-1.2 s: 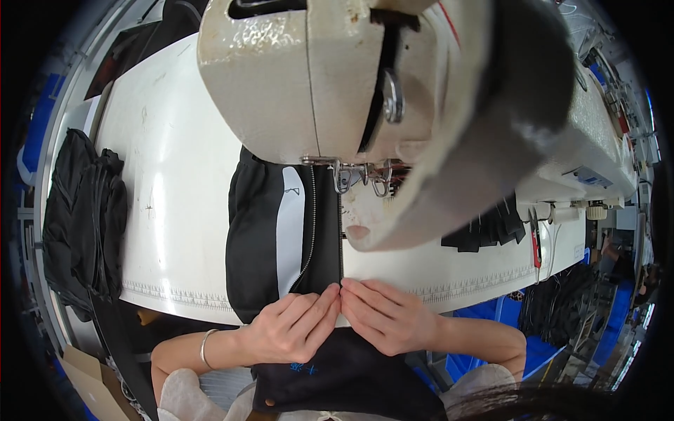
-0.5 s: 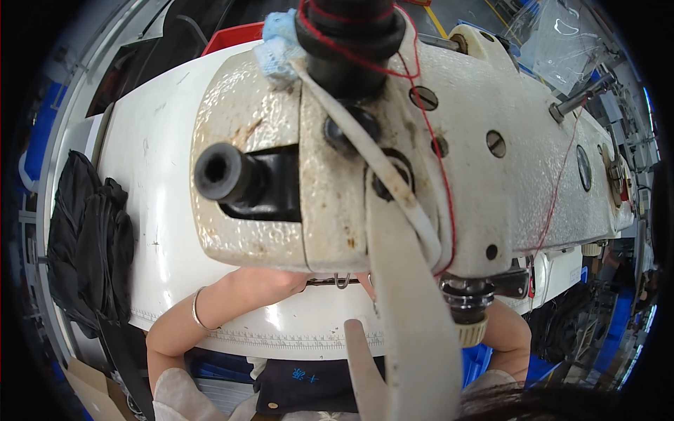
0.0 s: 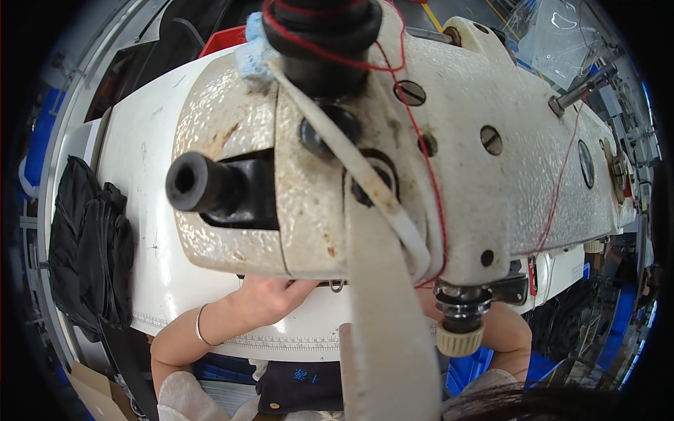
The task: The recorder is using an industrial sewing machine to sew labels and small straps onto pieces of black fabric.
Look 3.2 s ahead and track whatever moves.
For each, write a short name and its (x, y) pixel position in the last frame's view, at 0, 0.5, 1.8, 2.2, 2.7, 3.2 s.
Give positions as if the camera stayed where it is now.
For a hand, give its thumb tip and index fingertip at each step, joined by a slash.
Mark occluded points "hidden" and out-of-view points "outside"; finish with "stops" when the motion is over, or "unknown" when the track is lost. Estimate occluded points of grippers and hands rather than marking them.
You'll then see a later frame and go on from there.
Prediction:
black zippered fabric piece with white label: hidden hidden hidden (252, 148) (248, 305) (310, 341)
left hand: (306, 279)/(321, 264) (304, 276)/(322, 262) (308, 266)/(313, 254) (297, 231)/(310, 212) (320, 293)/(313, 283) (237, 328)/(224, 323)
right hand: (367, 277)/(355, 256) (365, 276)/(343, 255) (357, 276)/(341, 259) (358, 253)/(356, 247) (325, 303)/(324, 300) (382, 337)/(376, 295)

